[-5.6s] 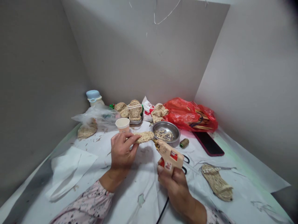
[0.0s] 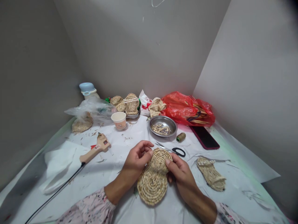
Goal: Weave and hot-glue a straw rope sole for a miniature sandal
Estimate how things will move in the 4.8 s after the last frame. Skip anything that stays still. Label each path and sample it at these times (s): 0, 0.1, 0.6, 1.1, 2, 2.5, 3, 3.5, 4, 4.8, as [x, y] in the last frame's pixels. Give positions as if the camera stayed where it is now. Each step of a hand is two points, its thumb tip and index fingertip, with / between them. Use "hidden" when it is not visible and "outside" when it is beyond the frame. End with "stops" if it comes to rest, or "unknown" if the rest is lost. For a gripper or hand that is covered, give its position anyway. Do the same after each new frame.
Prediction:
flat woven straw rope sole: [156, 175] [155, 174] [156, 178] [161, 150] [161, 156] [163, 159] [163, 169] [162, 168] [159, 169] [158, 173]
left hand: [155, 151]/[154, 148] [154, 151]/[152, 146] [156, 154]/[155, 155] [152, 146]/[155, 143] [161, 156]/[160, 149] [164, 164]/[162, 157] [167, 172]/[167, 167] [167, 169]/[165, 163] [162, 158]/[159, 159] [160, 155]/[158, 160]
right hand: [165, 158]/[163, 163] [165, 158]/[164, 164] [165, 159]/[165, 166] [172, 152]/[169, 149] [170, 153]/[168, 151] [171, 152]/[166, 154] [168, 155]/[165, 155] [170, 153]/[165, 152] [162, 161]/[158, 155] [159, 165]/[157, 162]

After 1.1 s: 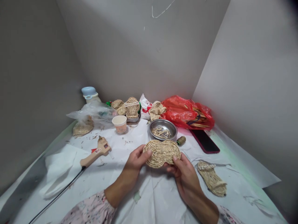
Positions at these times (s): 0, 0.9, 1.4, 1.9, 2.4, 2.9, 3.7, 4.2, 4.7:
flat woven straw rope sole: [162, 154] [162, 160] [163, 163] [164, 173] [163, 172] [159, 174] [158, 177] [157, 180] [157, 183]
left hand: [152, 150]/[155, 146] [161, 160]/[161, 152] [164, 168]/[162, 161] [168, 176]/[168, 171] [168, 173]/[166, 167] [162, 162]/[159, 163] [161, 159]/[159, 164] [159, 157]/[158, 162] [159, 156]/[157, 163]
right hand: [172, 156]/[170, 153] [171, 157]/[169, 155] [171, 156]/[166, 158] [169, 159]/[166, 159] [170, 157]/[165, 156] [162, 165]/[159, 159] [159, 169]/[157, 166] [158, 172]/[157, 170] [157, 174]/[156, 171]

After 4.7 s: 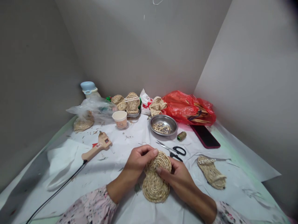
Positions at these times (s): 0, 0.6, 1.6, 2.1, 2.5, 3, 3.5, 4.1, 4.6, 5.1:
flat woven straw rope sole: [157, 176] [165, 161] [165, 155] [160, 151] [160, 152] [163, 160] [157, 170] [157, 174] [156, 177] [158, 172]
left hand: [159, 151]/[157, 157] [160, 152]/[157, 158] [161, 154]/[155, 166] [159, 148]/[162, 154] [161, 151]/[162, 156] [166, 157]/[164, 157] [158, 151]/[156, 156] [161, 154]/[160, 156] [161, 154]/[159, 159] [156, 147]/[158, 151]
right hand: [157, 168]/[156, 165] [169, 153]/[165, 151] [164, 156]/[161, 156] [166, 153]/[166, 161] [166, 154]/[167, 163] [165, 156]/[161, 154] [158, 165]/[156, 163] [165, 158]/[165, 164] [164, 158]/[164, 163] [165, 156]/[165, 163]

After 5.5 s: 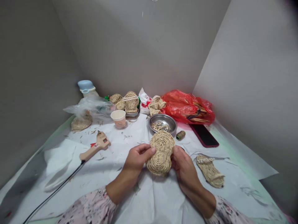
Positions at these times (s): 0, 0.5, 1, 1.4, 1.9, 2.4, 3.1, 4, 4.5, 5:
flat woven straw rope sole: [161, 152] [162, 144] [159, 147] [160, 147] [162, 147] [166, 165] [167, 163] stops
left hand: [158, 150]/[155, 152] [155, 146]/[157, 152] [158, 150]/[158, 153] [159, 151]/[159, 158] [158, 147]/[161, 151] [164, 155]/[170, 163] [165, 157]/[171, 162] [165, 158]/[172, 160] stops
right hand: [173, 148]/[167, 150] [169, 150]/[167, 158] [169, 151]/[168, 150] [169, 152]/[166, 148] [172, 151]/[165, 148] [171, 177]/[159, 153] [168, 179]/[158, 149] [170, 185]/[157, 150] [167, 180]/[157, 150] [168, 180]/[158, 151]

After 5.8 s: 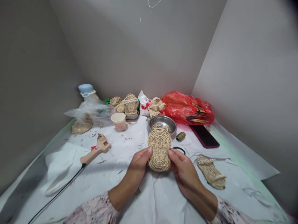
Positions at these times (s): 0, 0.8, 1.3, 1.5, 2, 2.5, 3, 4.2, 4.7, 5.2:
left hand: [155, 147]/[162, 149] [155, 146]/[161, 148] [155, 148]/[162, 151] [156, 149]/[161, 151] [156, 150]/[162, 151] [156, 150]/[164, 150] [158, 151]/[164, 155] [159, 151]/[164, 152] [156, 148]/[160, 148] [160, 155]/[159, 150]
right hand: [168, 151]/[164, 149] [168, 153]/[167, 157] [169, 153]/[168, 157] [169, 153]/[168, 156] [169, 153]/[168, 150] [171, 152]/[169, 150] [170, 153]/[169, 153] [171, 153]/[167, 149] [169, 153]/[166, 152] [167, 154]/[165, 153]

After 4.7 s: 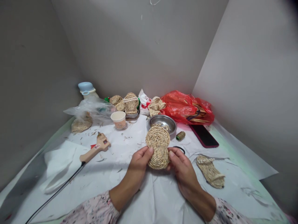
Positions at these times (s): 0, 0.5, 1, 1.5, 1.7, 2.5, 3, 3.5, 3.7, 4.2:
flat woven straw rope sole: [158, 147] [157, 145] [158, 143] [157, 141] [156, 140] [158, 141] [158, 140] [161, 142] [159, 140] [157, 138]
left hand: [156, 147]/[160, 147] [160, 154]/[159, 149] [161, 157]/[161, 149] [163, 160]/[160, 145] [163, 159]/[158, 145] [163, 161]/[160, 148] [163, 160]/[161, 147] [165, 163]/[164, 150] [163, 160]/[160, 146] [161, 158]/[159, 145]
right hand: [169, 152]/[165, 151] [167, 153]/[165, 152] [168, 153]/[166, 150] [167, 154]/[167, 150] [169, 155]/[168, 150] [170, 163]/[166, 163] [169, 158]/[167, 155] [169, 158]/[167, 160] [178, 154]/[176, 158] [170, 156]/[166, 152]

